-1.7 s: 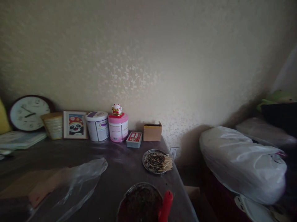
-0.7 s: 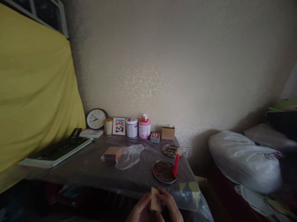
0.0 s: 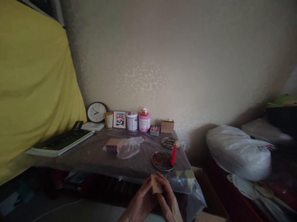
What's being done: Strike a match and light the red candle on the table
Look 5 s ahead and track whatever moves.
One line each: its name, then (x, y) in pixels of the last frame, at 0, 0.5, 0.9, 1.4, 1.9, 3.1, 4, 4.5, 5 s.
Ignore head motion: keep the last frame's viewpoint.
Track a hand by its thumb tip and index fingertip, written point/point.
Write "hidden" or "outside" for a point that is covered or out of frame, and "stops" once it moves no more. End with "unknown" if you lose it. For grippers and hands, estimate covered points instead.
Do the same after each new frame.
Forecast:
small brown matchbox: (157, 184) (156, 189) (159, 195) (154, 193) (153, 194) (153, 202) (154, 198) stops
right hand: (158, 192)/(156, 179) (166, 183)/(163, 183) (167, 182)/(166, 187) (164, 185)/(162, 189) (162, 188)/(160, 189) (164, 198)/(159, 199) (166, 193)/(162, 194) (166, 193)/(161, 192) (165, 188)/(163, 189)

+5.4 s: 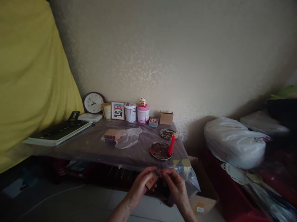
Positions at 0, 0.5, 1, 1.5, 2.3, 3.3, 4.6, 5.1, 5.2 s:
small brown matchbox: (152, 180) (154, 180) (155, 180) (155, 176) (155, 175) (154, 170) (154, 173) stops
wooden match: (159, 173) (163, 171) (162, 171) (164, 169) (167, 168) (161, 166) (161, 170) stops
left hand: (152, 173)/(156, 170) (157, 182)/(159, 169) (156, 183)/(158, 169) (156, 179)/(156, 169) (155, 180)/(155, 168) (152, 173)/(155, 166) (153, 173)/(155, 170) (151, 172)/(155, 169) (151, 172)/(155, 170)
right hand: (164, 174)/(162, 174) (166, 173)/(164, 171) (165, 174)/(164, 171) (167, 173)/(167, 170) (172, 168)/(172, 168) (166, 171)/(165, 168) (164, 175)/(163, 170) stops

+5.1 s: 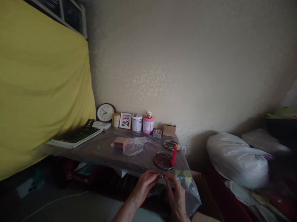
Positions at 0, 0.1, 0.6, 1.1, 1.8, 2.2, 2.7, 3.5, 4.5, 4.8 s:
small brown matchbox: (157, 177) (158, 177) (158, 176) (158, 176) (158, 177) (156, 174) (153, 171) stops
wooden match: (162, 175) (163, 176) (163, 174) (165, 175) (167, 174) (173, 172) (176, 171) (179, 170) (182, 163) (184, 156)
left hand: (155, 175)/(158, 174) (155, 175)/(158, 174) (155, 174)/(157, 172) (155, 174)/(158, 172) (156, 174)/(157, 174) (154, 172)/(156, 171) (150, 170)/(153, 168) stops
right hand: (166, 180)/(164, 176) (166, 180)/(164, 176) (167, 180)/(164, 176) (169, 177)/(166, 178) (170, 181)/(167, 178) (177, 176)/(176, 174) (182, 175)/(179, 176) (183, 175)/(181, 174) (187, 168)/(188, 168) (190, 160)/(191, 161)

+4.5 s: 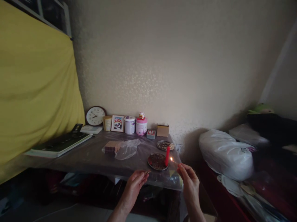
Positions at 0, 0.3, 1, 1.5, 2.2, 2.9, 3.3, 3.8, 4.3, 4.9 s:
wooden match: (175, 162) (177, 155) (177, 143) (178, 148) (174, 147) stops
right hand: (180, 167)/(181, 167) (182, 158)/(184, 159) (182, 147)/(184, 148) (184, 151)/(184, 152) (179, 150)/(178, 151) stops

